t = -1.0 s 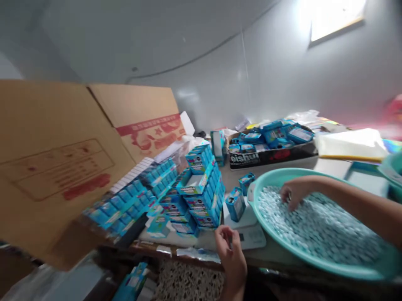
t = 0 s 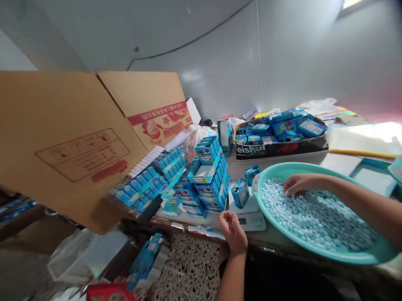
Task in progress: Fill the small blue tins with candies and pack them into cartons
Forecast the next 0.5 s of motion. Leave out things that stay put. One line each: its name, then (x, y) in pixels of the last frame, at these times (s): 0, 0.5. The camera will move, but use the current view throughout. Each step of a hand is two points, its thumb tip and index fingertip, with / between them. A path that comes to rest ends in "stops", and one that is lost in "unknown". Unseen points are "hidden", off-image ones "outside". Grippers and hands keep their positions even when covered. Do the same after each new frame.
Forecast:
left hand: (231, 214)/(230, 214) (241, 190)/(236, 179)
right hand: (287, 192)/(286, 195) (284, 195)/(278, 195)

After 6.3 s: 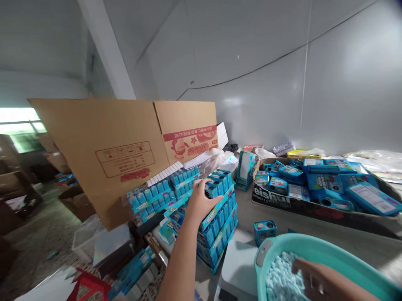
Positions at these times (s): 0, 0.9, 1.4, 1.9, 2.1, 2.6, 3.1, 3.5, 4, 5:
small blue candy tin: (265, 232) (265, 225) (239, 230) (243, 250) stops
left hand: (220, 195)/(212, 180) (265, 229)/(263, 215) (246, 234)/(240, 230) (211, 274)/(209, 269) (211, 276)/(208, 275) (211, 277)/(208, 278) (210, 278)/(208, 279) (210, 280)/(208, 281) (207, 279)/(209, 281) (203, 283)/(209, 287)
right hand: (304, 293)/(286, 270) outside outside/(284, 300) outside/(288, 285) outside/(295, 296) outside outside (301, 277)/(300, 278) (247, 234)/(246, 235) unknown

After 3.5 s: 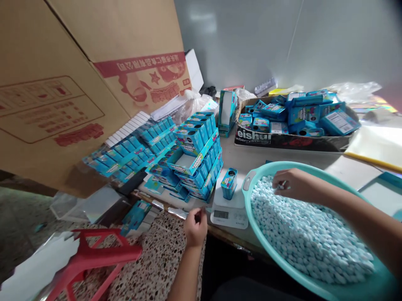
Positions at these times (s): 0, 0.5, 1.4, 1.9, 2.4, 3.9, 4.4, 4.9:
right hand: (277, 191)/(276, 192) (235, 172)/(233, 173) unknown

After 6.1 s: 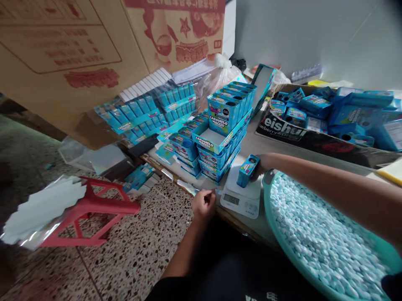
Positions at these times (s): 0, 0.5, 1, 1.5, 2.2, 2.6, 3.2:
left hand: (213, 191)/(212, 192) (213, 192)/(212, 193) (213, 192)/(213, 194) (329, 200)/(330, 154) (381, 227)/(400, 218) (267, 183)/(272, 183) (255, 175)/(259, 168)

